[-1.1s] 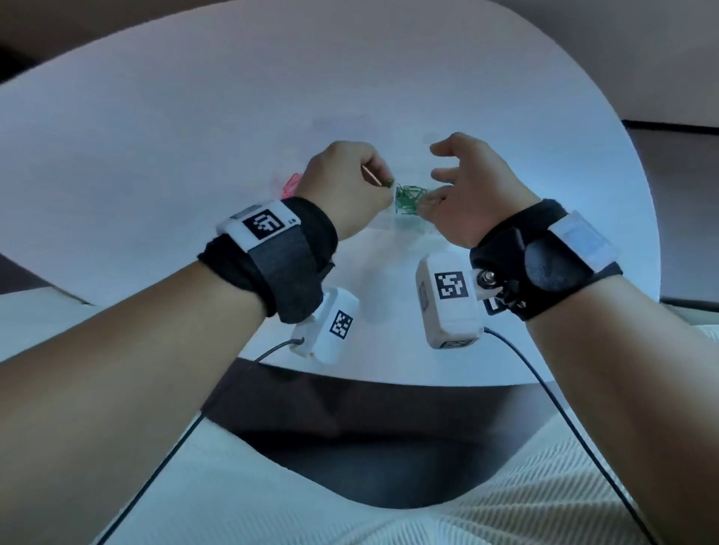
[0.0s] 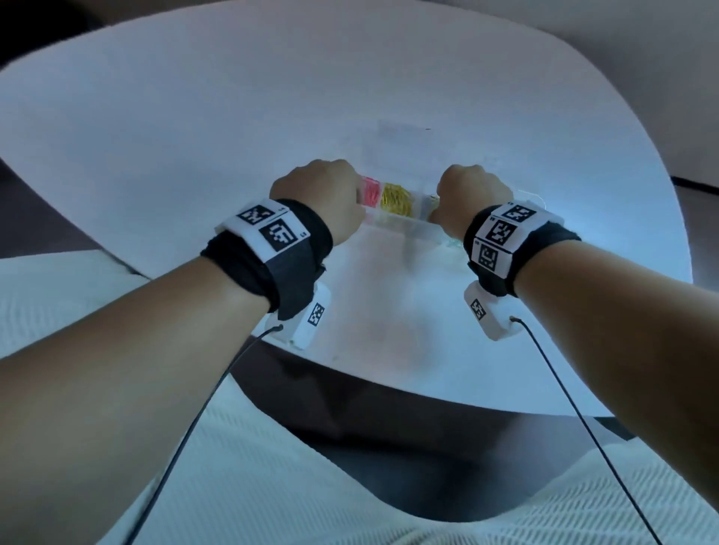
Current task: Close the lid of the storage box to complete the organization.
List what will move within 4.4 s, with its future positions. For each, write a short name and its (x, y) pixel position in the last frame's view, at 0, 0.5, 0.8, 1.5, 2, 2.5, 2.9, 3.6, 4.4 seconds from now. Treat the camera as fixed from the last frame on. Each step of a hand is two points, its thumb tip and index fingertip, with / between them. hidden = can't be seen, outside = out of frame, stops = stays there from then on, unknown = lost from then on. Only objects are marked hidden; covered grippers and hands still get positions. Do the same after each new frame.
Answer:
small silver paperclip: hidden (438, 198) (456, 197) hidden hidden hidden hidden hidden hidden
left hand: (361, 203)/(357, 199) (354, 203)/(363, 203) (357, 202)/(364, 203) (357, 203)/(362, 205) (360, 210)/(370, 215) (351, 138)/(349, 148) (360, 159)/(369, 162) (391, 224)/(403, 200) (379, 220)/(389, 216)
right hand: (448, 209)/(453, 205) (447, 199)/(444, 206) (461, 187)/(456, 193) (412, 189)/(414, 187) (570, 172)/(568, 169) (555, 195)/(539, 205) (556, 191)/(540, 191) (522, 229)/(519, 203) (514, 248)/(508, 218)

